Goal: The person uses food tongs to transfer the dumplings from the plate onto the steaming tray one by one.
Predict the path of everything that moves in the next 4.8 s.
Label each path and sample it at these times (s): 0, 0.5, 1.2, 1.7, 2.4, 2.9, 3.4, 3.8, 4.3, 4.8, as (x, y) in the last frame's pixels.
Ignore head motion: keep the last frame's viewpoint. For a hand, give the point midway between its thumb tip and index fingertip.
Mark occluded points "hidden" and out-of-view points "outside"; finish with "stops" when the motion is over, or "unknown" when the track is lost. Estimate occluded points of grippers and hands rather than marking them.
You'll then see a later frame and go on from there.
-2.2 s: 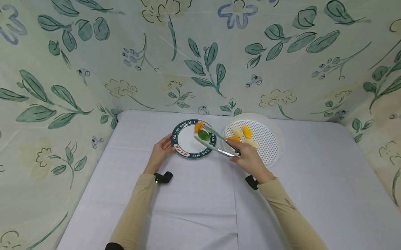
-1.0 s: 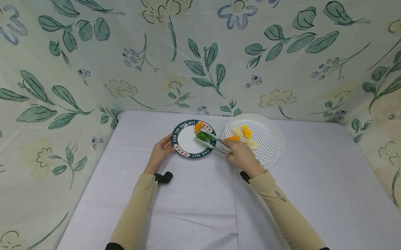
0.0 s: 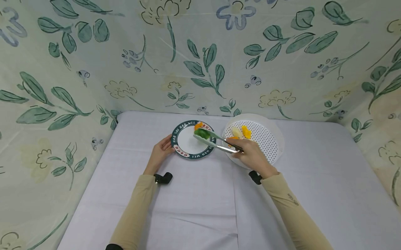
metal tongs with green tips: (219, 142) (230, 142) (255, 140) (271, 142) (275, 144) (274, 144) (260, 141) (242, 139) (222, 139) (213, 136)
green dumpling: (202, 133) (212, 132) (237, 128) (255, 129) (262, 133) (258, 138) stops
right hand: (233, 149) (244, 149) (268, 147) (286, 151) (291, 154) (289, 154) (276, 150) (257, 148) (236, 145) (227, 140)

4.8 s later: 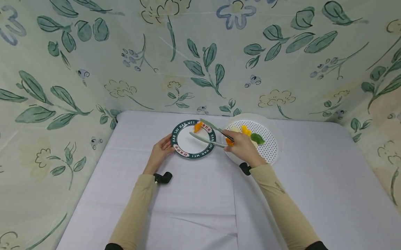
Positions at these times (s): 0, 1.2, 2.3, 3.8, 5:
metal tongs with green tips: (213, 135) (211, 135) (225, 134) (263, 154) (269, 155)
orange dumpling: (198, 127) (197, 128) (207, 123) (242, 140) (241, 149)
right hand: (227, 140) (223, 139) (240, 140) (278, 162) (282, 164)

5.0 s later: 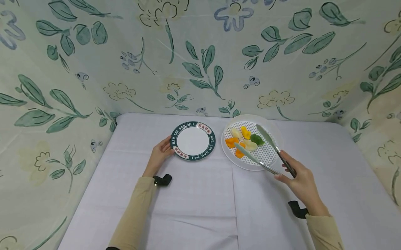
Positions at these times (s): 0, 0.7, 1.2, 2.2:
metal tongs with green tips: (268, 156) (238, 154) (212, 152) (205, 153)
right hand: (282, 165) (250, 162) (225, 160) (215, 162)

